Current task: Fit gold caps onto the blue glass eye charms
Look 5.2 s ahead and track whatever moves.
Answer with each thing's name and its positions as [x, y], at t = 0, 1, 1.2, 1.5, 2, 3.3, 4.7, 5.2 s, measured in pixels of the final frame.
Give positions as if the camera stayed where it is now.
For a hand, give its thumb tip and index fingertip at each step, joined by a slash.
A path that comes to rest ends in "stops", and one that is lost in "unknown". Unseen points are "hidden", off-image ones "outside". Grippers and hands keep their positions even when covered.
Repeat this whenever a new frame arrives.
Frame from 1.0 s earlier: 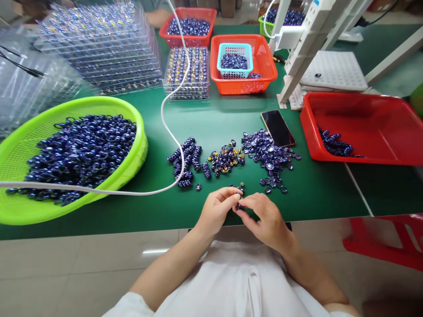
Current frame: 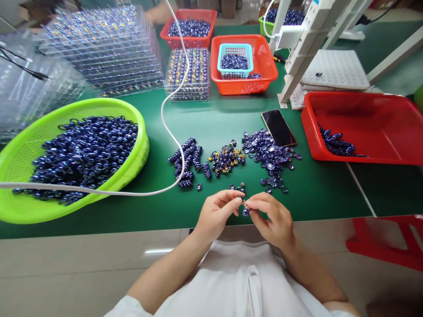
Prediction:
blue glass eye charm: [245, 210] [244, 207] [244, 207] [246, 208] [246, 207] [245, 205] [241, 198] [245, 199]
small blue glass disc: hidden hidden hidden hidden hidden [263, 182] [242, 197] [247, 203]
right hand: [252, 209]/[247, 206] [252, 207]/[245, 205] [252, 207]/[244, 205] [252, 204]/[247, 202] [249, 203]/[247, 205] [267, 185]/[262, 181] [245, 197]/[246, 194] [245, 198]/[244, 193]

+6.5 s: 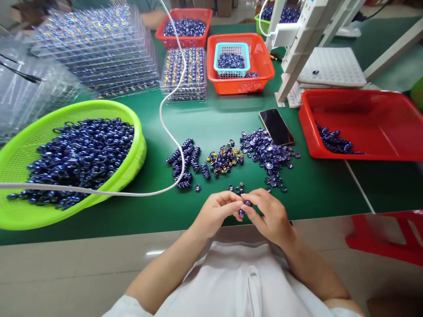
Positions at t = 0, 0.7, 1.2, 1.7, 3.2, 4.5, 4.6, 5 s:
blue glass eye charm: [245, 207] [243, 210] [227, 209] hidden hidden hidden hidden hidden
blue glass eye charm: hidden hidden hidden hidden [245, 200] [238, 195] stops
left hand: [243, 203]/[243, 206] [251, 219]/[252, 204] [236, 221]/[235, 200] [93, 167]/[73, 145] [240, 206]/[249, 199] [235, 194]/[240, 191] [237, 195]/[241, 194] [238, 196]/[238, 188]
right hand: [246, 206]/[242, 199] [245, 214]/[241, 213] [229, 215]/[222, 210] [245, 190]/[238, 182] [241, 204]/[245, 201] [251, 201]/[248, 203] [249, 204]/[245, 204] [245, 209]/[241, 208]

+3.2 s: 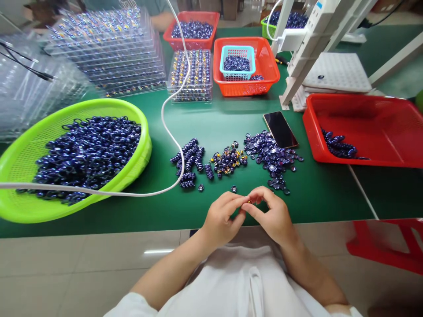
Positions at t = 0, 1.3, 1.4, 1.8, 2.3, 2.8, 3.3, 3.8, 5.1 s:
blue glass eye charm: [249, 201] [241, 196] [243, 195] [241, 195] [247, 198] [246, 201] [246, 204] [241, 200] [245, 197]
left hand: [244, 207]/[254, 200] [239, 195]/[244, 192] [241, 196]/[245, 195] [243, 197]/[242, 189] [248, 205]/[249, 197] [246, 205]/[247, 197] [246, 208]/[248, 201] [242, 201]/[243, 196] [246, 202]/[248, 194]
right hand: [245, 205]/[249, 202] [255, 203]/[252, 204] [252, 206]/[249, 205] [249, 210]/[245, 209] [252, 197]/[252, 197] [252, 199]/[252, 205] [248, 203]/[253, 208] [244, 199]/[246, 202] [251, 197]/[251, 203]

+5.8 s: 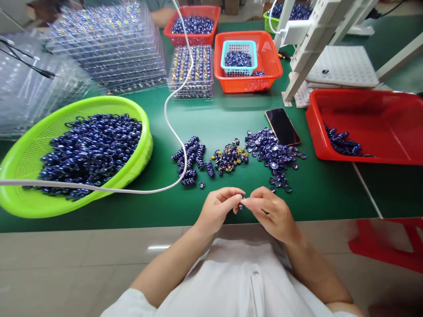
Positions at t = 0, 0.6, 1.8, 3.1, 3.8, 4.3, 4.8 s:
blue glass eye charm: [241, 205] [246, 203] [247, 204] [244, 196] [240, 192] [243, 196] [246, 196]
small blue glass disc: hidden hidden hidden [272, 178] [246, 188] [248, 196] [246, 195]
right hand: [251, 206]/[243, 206] [254, 205]/[249, 201] [253, 201]/[250, 201] [272, 180]/[271, 179] [252, 193]/[248, 188] [251, 197]/[252, 194] [250, 196]/[249, 193]

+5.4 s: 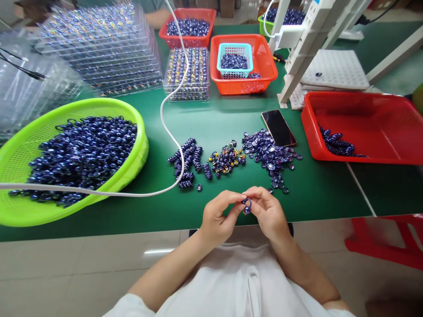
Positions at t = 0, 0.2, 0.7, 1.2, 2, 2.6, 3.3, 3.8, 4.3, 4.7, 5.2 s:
pile of gold caps and blue beads: [227, 159] [227, 159] [227, 159] [227, 159] [227, 159] [227, 159] [227, 159] [227, 159] [227, 159] [217, 162] [226, 191]
blue glass eye charm: [247, 206] [248, 207] [248, 200] [247, 207] [244, 205] [242, 207] [238, 203] [228, 207] hidden hidden hidden
left hand: [244, 205]/[248, 200] [245, 206]/[251, 200] [248, 204]/[248, 198] [247, 200]/[245, 203] [253, 215]/[251, 197] [248, 214]/[249, 204] [237, 209]/[235, 193] [226, 204]/[225, 204] unknown
right hand: [248, 202]/[245, 197] [249, 202]/[245, 197] [253, 202]/[247, 198] [250, 206]/[245, 200] [247, 209]/[243, 206] [246, 211]/[241, 210] [239, 205]/[237, 203] [227, 214]/[229, 205] [239, 183]/[236, 173] [211, 165]/[209, 153] [230, 187]/[220, 184]

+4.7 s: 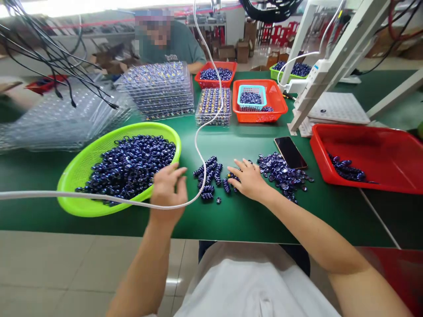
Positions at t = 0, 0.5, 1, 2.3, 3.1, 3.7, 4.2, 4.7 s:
pile of gold caps and blue beads: [235, 179] [243, 205] [255, 194] stops
blue glass eye charm: hidden hidden [239, 203] [263, 215] [219, 200] [255, 211] [259, 212] [262, 214]
small gold cap: hidden hidden hidden [266, 219] [262, 228] [260, 217] [262, 222] [264, 215]
left hand: [185, 179]/[186, 170] [229, 206]/[233, 198] [234, 207]/[240, 202] [266, 222]/[265, 216] [220, 200]/[221, 198] [255, 212]/[258, 205] [260, 214]/[260, 206] [263, 217]/[265, 212]
right hand: [231, 180]/[229, 170] [247, 202]/[238, 199] [246, 215]/[245, 214] [270, 221]/[265, 216] [269, 229]/[270, 232] [265, 224]/[263, 225] [269, 225]/[268, 227] [267, 213]/[268, 219]

